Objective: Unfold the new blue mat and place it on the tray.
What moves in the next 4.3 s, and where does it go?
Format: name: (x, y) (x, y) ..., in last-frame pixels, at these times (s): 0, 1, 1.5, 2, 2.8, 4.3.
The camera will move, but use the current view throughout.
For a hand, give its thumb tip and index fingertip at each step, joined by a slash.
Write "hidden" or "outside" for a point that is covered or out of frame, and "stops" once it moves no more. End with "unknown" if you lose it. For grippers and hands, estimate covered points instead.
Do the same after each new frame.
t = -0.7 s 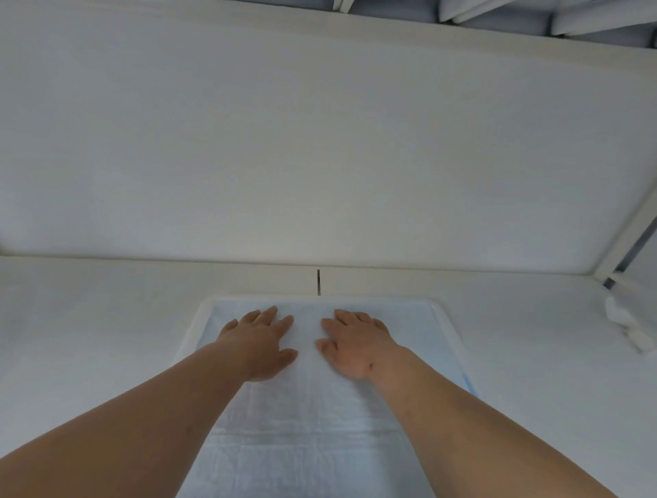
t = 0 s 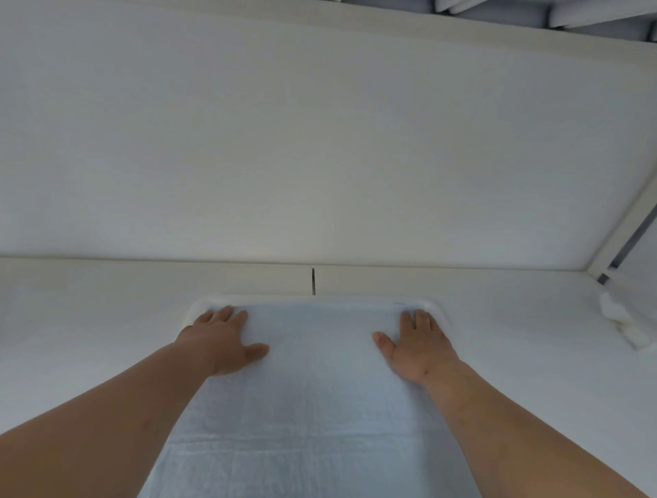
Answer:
light blue mat with white border: (310, 395) (314, 402) (319, 401) (318, 404) (320, 406) (324, 408)
left hand: (267, 342)/(243, 305) (259, 391)/(228, 338) (310, 440)/(268, 370) (281, 447)/(245, 369) outside/(269, 414) outside/(224, 441)
right hand: (376, 331)/(406, 309) (390, 376)/(421, 342) (367, 439)/(391, 368) (382, 449)/(407, 376) outside/(382, 398) (476, 495)/(431, 436)

